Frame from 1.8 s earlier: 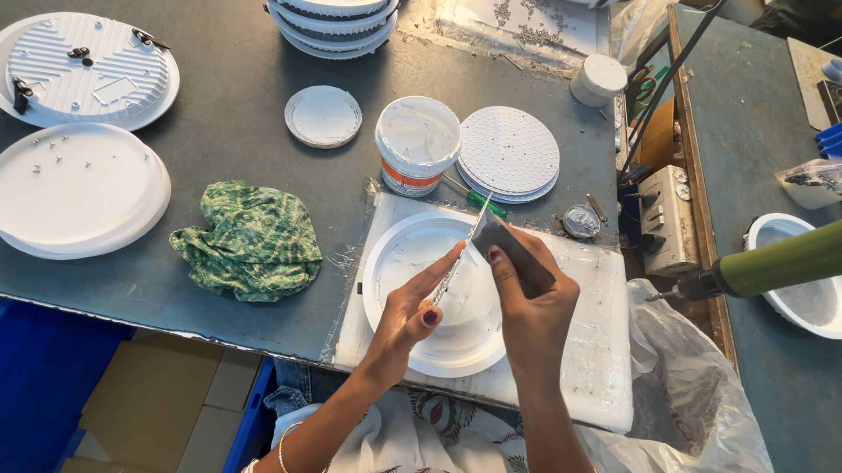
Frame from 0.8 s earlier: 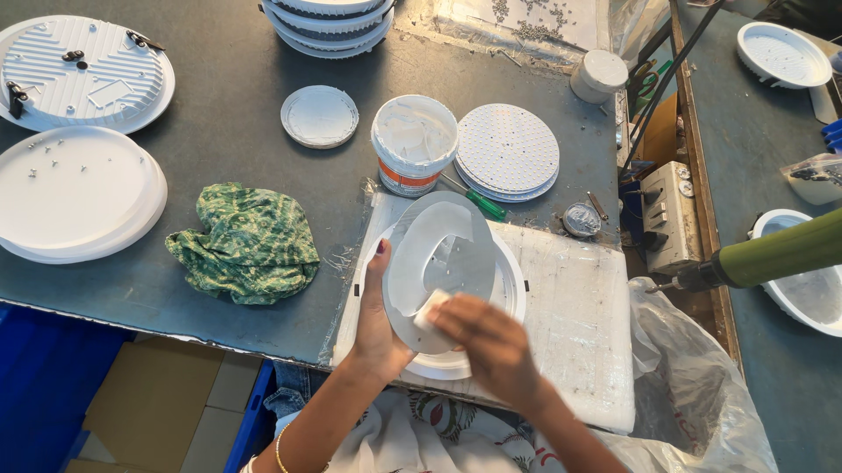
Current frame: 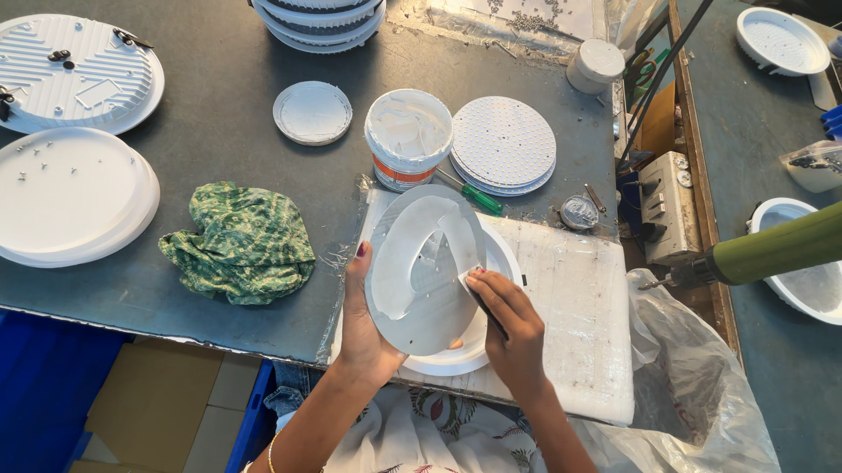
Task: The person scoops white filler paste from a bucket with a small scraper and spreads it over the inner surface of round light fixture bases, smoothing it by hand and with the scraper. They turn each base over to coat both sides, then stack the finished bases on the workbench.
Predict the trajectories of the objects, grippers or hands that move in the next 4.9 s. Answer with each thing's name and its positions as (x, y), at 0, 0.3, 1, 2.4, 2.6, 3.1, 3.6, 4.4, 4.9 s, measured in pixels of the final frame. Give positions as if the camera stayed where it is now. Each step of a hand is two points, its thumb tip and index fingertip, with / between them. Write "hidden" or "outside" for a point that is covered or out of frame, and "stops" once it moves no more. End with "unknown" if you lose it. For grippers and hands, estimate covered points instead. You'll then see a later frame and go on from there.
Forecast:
small metal scraper: (482, 297) (473, 318) (457, 314) (490, 320) (496, 241) (431, 343) (443, 288) (433, 324) (479, 241)
round LED board: (426, 269) (425, 264) (448, 246) (449, 248) (445, 250) (419, 253) (426, 255) (418, 255) (426, 261)
left hand: (355, 250)/(416, 240) (360, 254)/(414, 239) (430, 283)/(445, 238) (440, 327)/(442, 231) (418, 319)/(436, 246) (376, 296)/(411, 269) (388, 298)/(420, 266) (367, 296)/(404, 266) (363, 280)/(417, 254)
right hand: (489, 302)/(472, 277) (477, 326)/(465, 295) (452, 324)/(451, 289) (473, 323)/(467, 301) (486, 250)/(484, 225) (430, 337)/(417, 304) (445, 295)/(440, 261) (437, 340)/(431, 304) (489, 250)/(472, 217)

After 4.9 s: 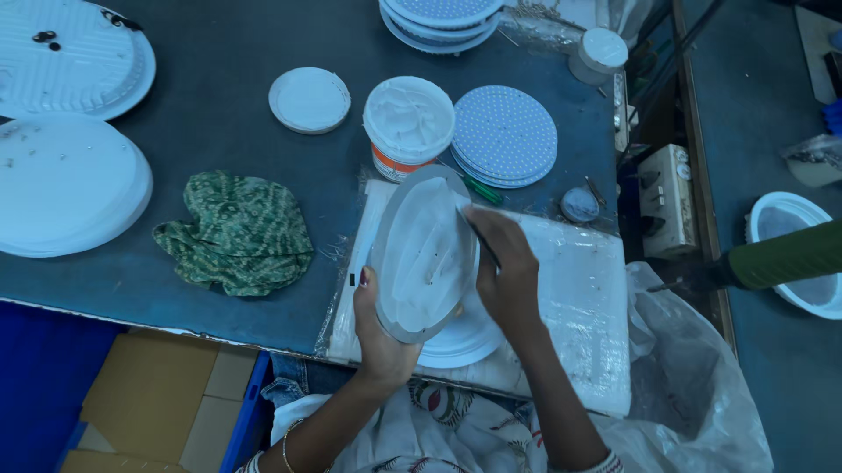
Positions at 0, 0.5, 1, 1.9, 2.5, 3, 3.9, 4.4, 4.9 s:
small metal scraper: (479, 234) (480, 280) (434, 276) (436, 317) (469, 306) (533, 284) (573, 285) (553, 247) (544, 244)
round LED board: (425, 254) (420, 245) (427, 260) (438, 264) (410, 252) (381, 218) (437, 281) (413, 280) (407, 281)
white round fixture base: (441, 286) (441, 286) (441, 286) (441, 286) (441, 286) (441, 286) (441, 286) (418, 275) (413, 275)
left hand: (362, 273)/(416, 247) (359, 263)/(412, 236) (375, 275)/(416, 254) (371, 251)/(427, 238) (339, 232)/(405, 211) (302, 231)/(370, 201) (427, 317)/(423, 264) (319, 301)/(307, 300) (332, 307)/(319, 289)
right hand: (488, 243)/(472, 210) (478, 285)/(466, 253) (442, 297)/(438, 264) (448, 324)/(423, 297) (487, 324)/(458, 297) (542, 298)/(534, 279) (565, 285)/(575, 269) (563, 260)/(556, 249) (556, 256)/(547, 245)

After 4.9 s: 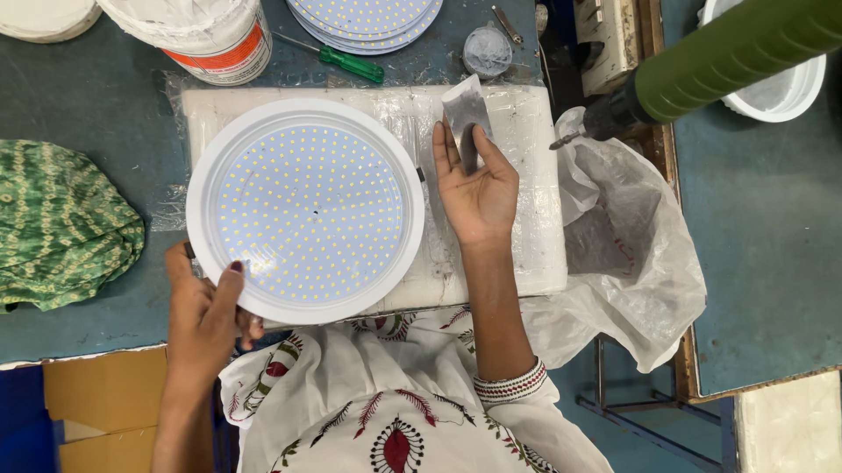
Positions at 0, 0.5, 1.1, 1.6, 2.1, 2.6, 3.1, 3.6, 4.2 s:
small metal scraper: (466, 121) (483, 127) (473, 126) (461, 128) (404, 125) (368, 140) (420, 119) (452, 117) (474, 135)
round LED board: (311, 213) (118, 183) outside outside outside stops
white round fixture base: (305, 212) (105, 185) outside outside outside stops
left hand: (235, 265)/(215, 247) (34, 286)/(33, 238) outside outside (215, 182)/(207, 153) (206, 132)/(233, 139) (249, 174)/(247, 161) (287, 195)/(283, 165) (297, 208)/(299, 183)
right hand: (482, 134)/(470, 122) (497, 136)/(489, 122) (488, 129)/(479, 115) (474, 135)/(467, 125) (422, 132)/(410, 112) (384, 141)/(363, 119) (434, 124)/(425, 102) (466, 121)/(460, 101) (487, 142)/(488, 129)

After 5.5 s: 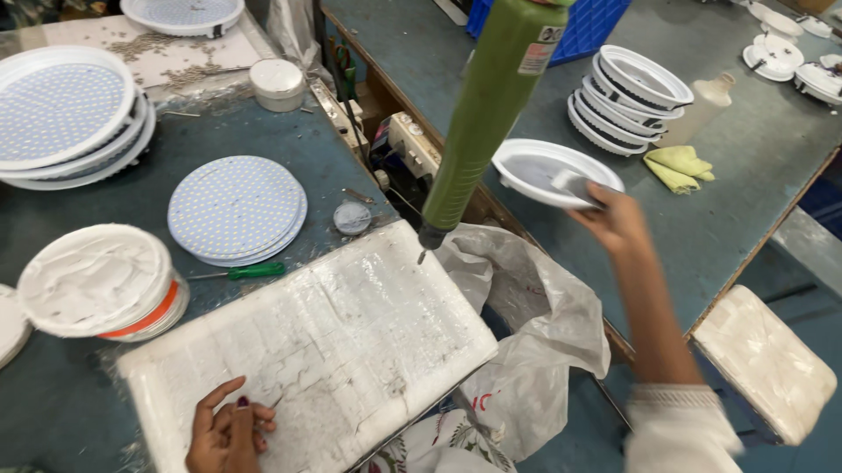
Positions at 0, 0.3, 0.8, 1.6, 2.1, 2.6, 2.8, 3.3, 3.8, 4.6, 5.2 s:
small metal scraper: (579, 188) (708, 285) (428, 323) (169, 219) (196, 226) (187, 197) (186, 193) (231, 205) (254, 340) (341, 284) (334, 278)
white round fixture base: (558, 173) (636, 258) (370, 371) (315, 362) (316, 355) (313, 357) (308, 359) (297, 368) (291, 368) (296, 367) (321, 347)
left hand: (242, 409)/(236, 389) (247, 401)/(244, 379) (225, 386)/(290, 346) (243, 404)/(271, 364) (246, 398)/(273, 359) (240, 400)/(271, 358) (233, 406)/(265, 360) (204, 420)/(240, 367) (203, 424)/(237, 376) (256, 406)/(226, 345) (308, 363)/(261, 299)
right hand: (592, 185)/(587, 180) (721, 282)/(704, 272) (429, 308)/(417, 305) (177, 216)/(158, 220) (209, 222)/(199, 236) (189, 192)/(176, 195) (190, 185)/(173, 187) (244, 206)/(215, 208) (313, 347)/(254, 342) (347, 291)/(341, 287) (321, 292)/(323, 292)

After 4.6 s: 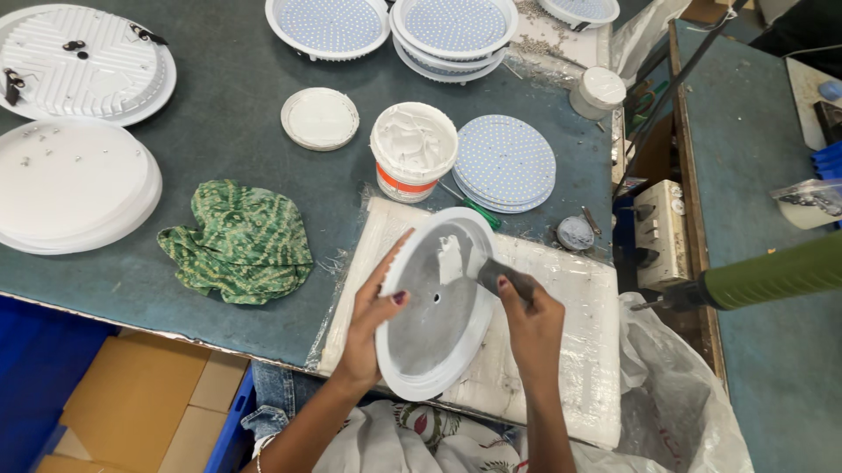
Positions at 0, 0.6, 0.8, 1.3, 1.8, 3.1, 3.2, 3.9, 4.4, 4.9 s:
small metal scraper: (500, 276) (512, 267) (492, 284) (447, 349) (490, 296) (470, 356) (483, 353) (506, 311) (504, 260) (502, 258)
white round fixture base: (437, 302) (469, 307) (469, 301) (457, 283) (460, 289) (453, 296) (451, 296) (450, 304) (458, 319) (451, 309)
left hand: (400, 302)/(409, 245) (461, 308)/(460, 237) (459, 283)/(463, 224) (431, 239)/(449, 210) (441, 259)/(448, 216) (429, 282)/(431, 229) (426, 281)/(429, 229) (421, 294)/(425, 238) (438, 340)/(436, 261) (423, 303)/(426, 246)
right hand: (501, 285)/(497, 277) (496, 268)/(493, 270) (478, 293)/(476, 263) (460, 359)/(437, 341) (494, 306)/(485, 276) (470, 359)/(457, 336) (475, 354)/(465, 331) (502, 313)/(497, 297) (491, 262)/(495, 270) (489, 255)/(493, 249)

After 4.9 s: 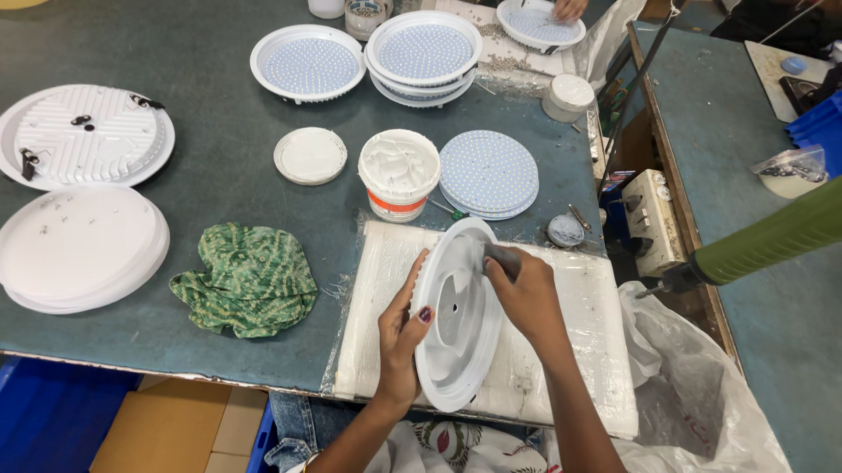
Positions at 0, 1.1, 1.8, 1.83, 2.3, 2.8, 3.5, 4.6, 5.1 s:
small metal scraper: (500, 260) (414, 152) (443, 162) (445, 160) (438, 142) (433, 144) (468, 258) (496, 321) (526, 297)
white round fixture base: (457, 314) (437, 311) (452, 299) (453, 299) (448, 300) (446, 300) (442, 302) (460, 309) (480, 304)
left hand: (428, 311)/(425, 258) (366, 291)/(399, 274) (385, 276)/(421, 261) (385, 276)/(421, 260) (380, 277)/(416, 261) (377, 277)/(411, 261) (370, 283)/(404, 266) (403, 282)/(428, 258) (461, 288)/(460, 235)
right hand: (488, 260)/(491, 253) (417, 159)/(410, 152) (452, 172)/(446, 167) (453, 169)/(447, 165) (443, 155)/(434, 145) (433, 153)/(426, 129) (484, 265)/(467, 243) (517, 338)/(486, 311) (528, 303)/(514, 281)

